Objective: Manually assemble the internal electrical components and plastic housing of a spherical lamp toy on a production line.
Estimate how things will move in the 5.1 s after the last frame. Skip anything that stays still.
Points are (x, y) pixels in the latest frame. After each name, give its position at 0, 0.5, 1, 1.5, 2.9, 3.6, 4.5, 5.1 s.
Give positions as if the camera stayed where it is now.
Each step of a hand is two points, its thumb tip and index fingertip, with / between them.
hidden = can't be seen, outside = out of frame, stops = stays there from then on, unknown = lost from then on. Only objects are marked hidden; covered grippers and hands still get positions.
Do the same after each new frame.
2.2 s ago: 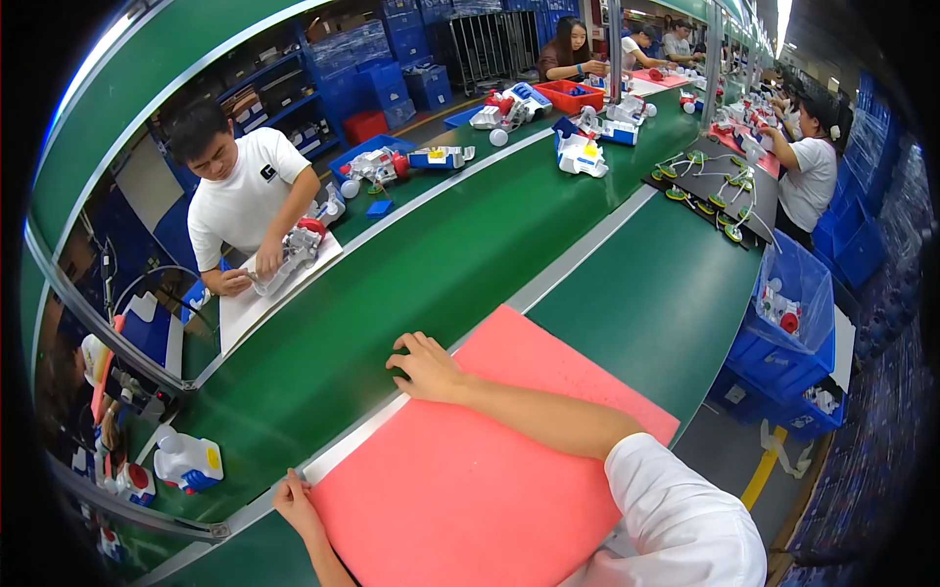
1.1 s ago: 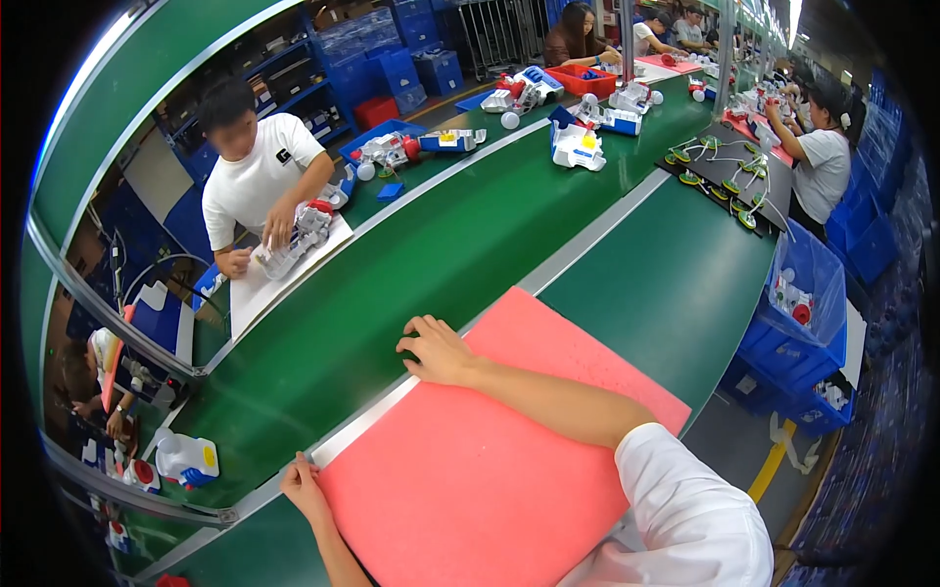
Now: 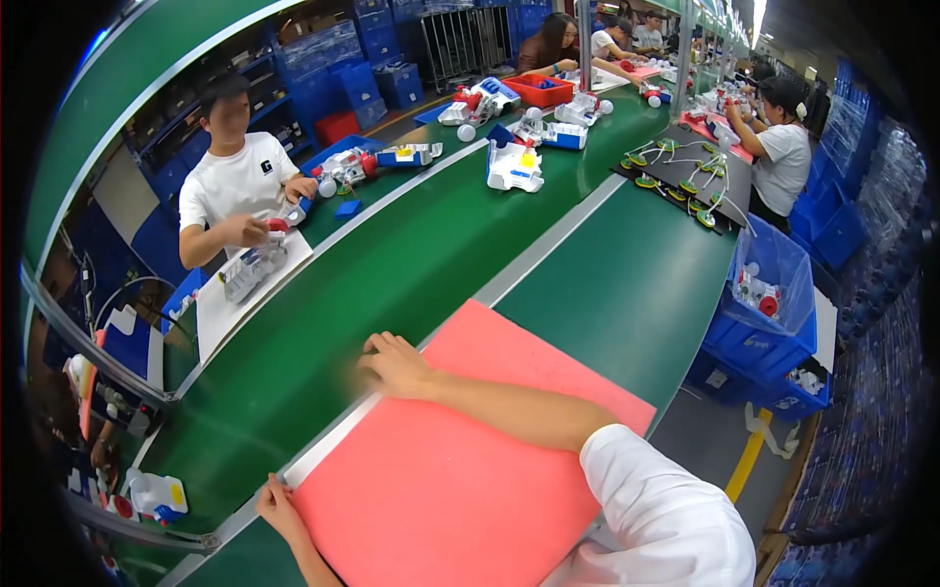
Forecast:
white and blue housing half with yellow square: (514, 167) (514, 167) (514, 167) (514, 167) (514, 167) (514, 167) (514, 167) (389, 249)
right hand: (371, 379)/(361, 371) (374, 365)/(366, 350) (483, 257)/(493, 229) (463, 281)/(464, 262) (458, 284)/(457, 268) (458, 285)/(455, 270) (451, 288)/(449, 276) (409, 271)/(416, 257)

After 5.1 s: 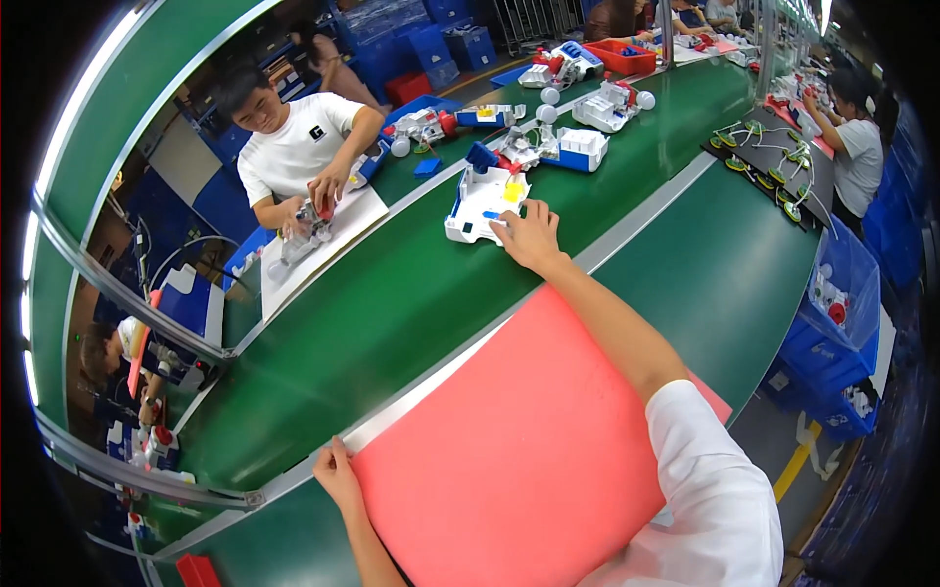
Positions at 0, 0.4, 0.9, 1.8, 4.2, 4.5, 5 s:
white and blue housing half with yellow square: (485, 205) (497, 205) (491, 216) (464, 272) (556, 561) stops
white and blue housing half with battery compartment: (577, 150) (577, 150) (553, 162) (506, 206) (523, 450) stops
motor unit with red nozzle: (517, 150) (517, 150) (517, 150) (431, 221) (490, 531) (473, 522) (468, 524)
translucent spherical bulb: (546, 114) (546, 114) (546, 114) (485, 162) (541, 349) (550, 354) (550, 355)
small blue ribbed battery holder: (480, 156) (480, 156) (480, 156) (396, 236) (497, 579) (464, 579) (438, 558)
left hand: (333, 438)/(345, 462) (334, 444)/(348, 468) (332, 447)/(347, 470) (366, 404)/(364, 405) (528, 574)/(481, 524) (463, 563)/(431, 523) (511, 445)/(516, 388)
right hand: (495, 231)/(502, 217) (536, 195)/(568, 150) (528, 201)/(549, 177) (492, 234)/(514, 214) (546, 365)/(534, 340) stops

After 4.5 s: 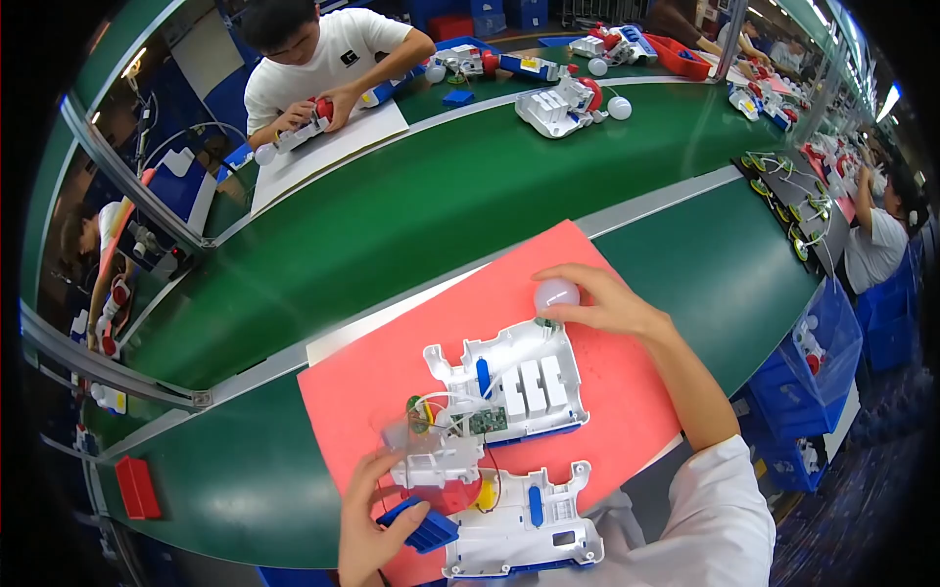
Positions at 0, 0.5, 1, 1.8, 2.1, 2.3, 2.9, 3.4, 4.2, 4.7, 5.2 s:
motor unit with red nozzle: (438, 462) (431, 464) (431, 464) (433, 431) (454, 388) (435, 398) (408, 450) (389, 407) (425, 346) (411, 354) (440, 366)
small blue ribbed battery holder: (419, 525) (393, 498) (393, 498) (318, 388) (338, 360) (348, 354) (356, 326) (702, 394) (610, 338) stops
yellow disc with round circuit board: (420, 414) hidden hidden hidden (391, 412) (392, 386) (397, 382) (556, 384) (576, 411) stops
left hand: (420, 508)/(392, 457) (490, 386)/(507, 328) (453, 382)/(437, 319) (346, 379)/(319, 341) (359, 356)/(326, 318) (407, 435)/(371, 382) (410, 478)/(364, 438) (380, 433)/(350, 384) (378, 308)/(411, 307) (355, 342)/(395, 317) (413, 344)/(418, 339)
right hand: (549, 314)/(538, 280) (545, 312)/(533, 277) (547, 318)/(533, 275) (463, 444)/(416, 371) (475, 399)/(444, 322) (457, 454)/(443, 390) (351, 349)/(342, 312) (684, 409)/(667, 339) (431, 397)/(425, 327) (455, 364)/(452, 331) (475, 409)/(487, 375)

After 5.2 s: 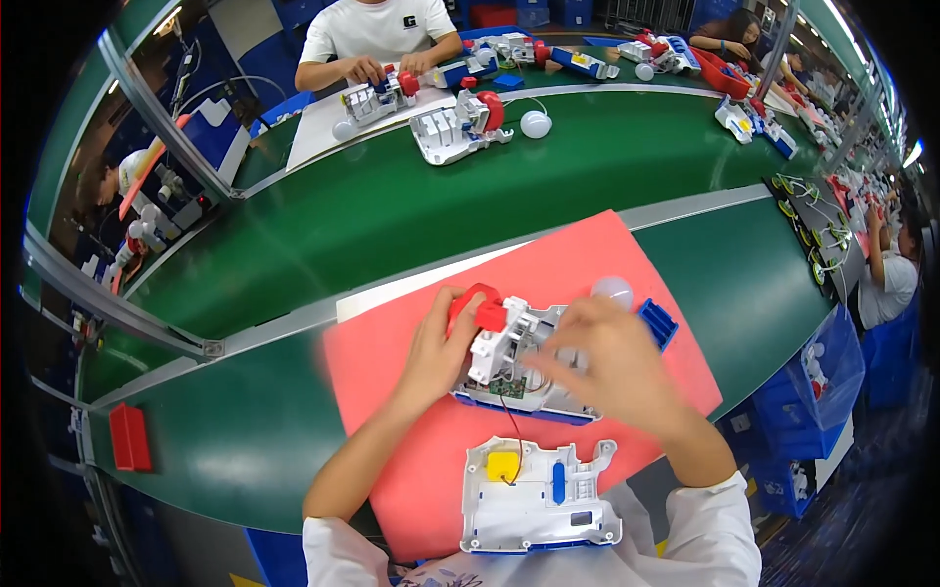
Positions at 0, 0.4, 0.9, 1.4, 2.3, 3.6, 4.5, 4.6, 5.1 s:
white and blue housing half with battery compartment: (536, 374) (536, 374) (536, 374) (536, 374) (536, 377) (520, 319) (609, 297) stops
motor unit with red nozzle: (492, 330) (507, 319) (496, 349) (483, 372) (466, 389) (460, 336) (598, 294) stops
small blue ribbed battery holder: (656, 324) (656, 324) (656, 324) (656, 324) (656, 324) (656, 324) (641, 379) (589, 453) (572, 450)
yellow disc with round circuit board: (623, 388) (623, 388) (623, 388) (623, 388) (623, 388) (623, 388) (590, 315) (578, 326) (564, 335)
left hand: (474, 301)/(474, 299) (478, 392)/(454, 341) (534, 435)/(504, 411) (534, 456)/(531, 457) (456, 363)/(466, 337) (426, 322)/(429, 309) (593, 314)/(607, 326) (593, 339)/(612, 344) (579, 387)/(588, 365)
right hand: (534, 371)/(548, 338) (499, 366)/(520, 276) (507, 391)/(509, 301) (509, 410)/(489, 329) (494, 429)/(468, 357) (517, 395)/(492, 350) (624, 399)/(632, 353) (633, 412)/(629, 363) (584, 375)/(551, 322)

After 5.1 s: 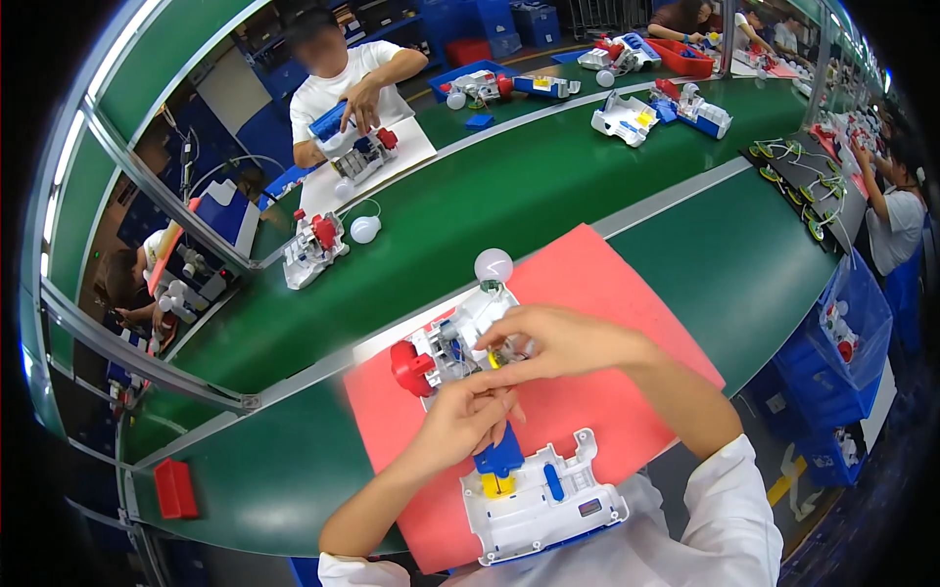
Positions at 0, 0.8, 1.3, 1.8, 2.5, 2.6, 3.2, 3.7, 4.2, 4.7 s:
small blue ribbed battery holder: (498, 451) hidden hidden (587, 231) (661, 332) (661, 332) (584, 383) (622, 310) (648, 249) (664, 205)
yellow disc with round circuit board: (496, 357) (539, 288) (549, 282) (559, 276) (603, 287) (606, 298) (634, 287) (651, 292) (658, 269) (699, 293)
left hand: (509, 399)/(522, 379) (533, 254)/(534, 248) (523, 247)/(519, 240) (572, 222)/(576, 209) (573, 327)/(579, 313) (577, 329)/(581, 309) (593, 342)/(587, 330) (594, 349)/(588, 333) (607, 339)/(610, 310) (662, 340)/(650, 314)
right hand: (502, 389)/(477, 348) (539, 320)/(544, 259) (508, 307)/(513, 269) (568, 258)/(571, 222) (620, 331)/(598, 287) (610, 319)/(586, 283) (644, 312)/(615, 288) (658, 308)/(629, 296) (660, 279)/(643, 269) (707, 317)/(685, 285)

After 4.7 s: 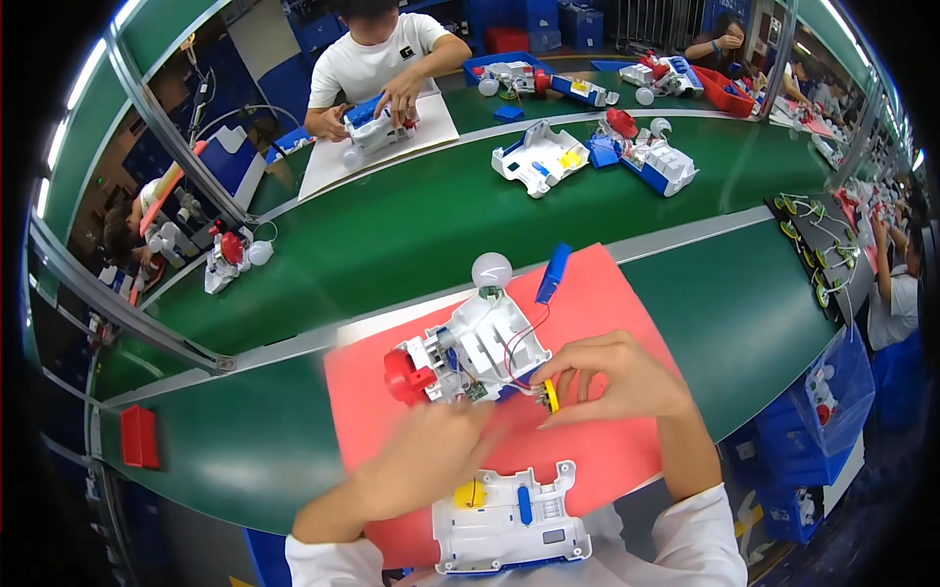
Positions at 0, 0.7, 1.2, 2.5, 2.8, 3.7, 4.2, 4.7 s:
white and blue housing half with battery compartment: (489, 345) (489, 345) (489, 345) (560, 339) (574, 338) (582, 335) stops
small blue ribbed battery holder: (554, 273) (469, 512) (562, 423) stops
yellow disc with round circuit board: (548, 395) (545, 340) (621, 357) (629, 303) (638, 310) stops
white and blue housing half with yellow square: (539, 158) (539, 158) (539, 158) (539, 158) (539, 158) (539, 158) (465, 189) (454, 204)
white and blue housing with wired red nozzle and bulb: (658, 163) (658, 163) (658, 163) (658, 163) (658, 163) (658, 163) (658, 163) (613, 178)
left hand: (497, 426)/(495, 394) (478, 437)/(481, 460) (533, 401)/(528, 368) (584, 355)/(564, 316) (592, 355)/(575, 315) (515, 225)/(486, 202) (525, 160)/(499, 170) (514, 197)/(498, 198)
right hand: (551, 422)/(537, 379) (525, 337)/(518, 330) (609, 365)/(583, 356) (625, 325)/(607, 298) (636, 329)/(615, 303) (632, 336)/(622, 292) (636, 306)/(636, 270) (638, 304)/(635, 284)

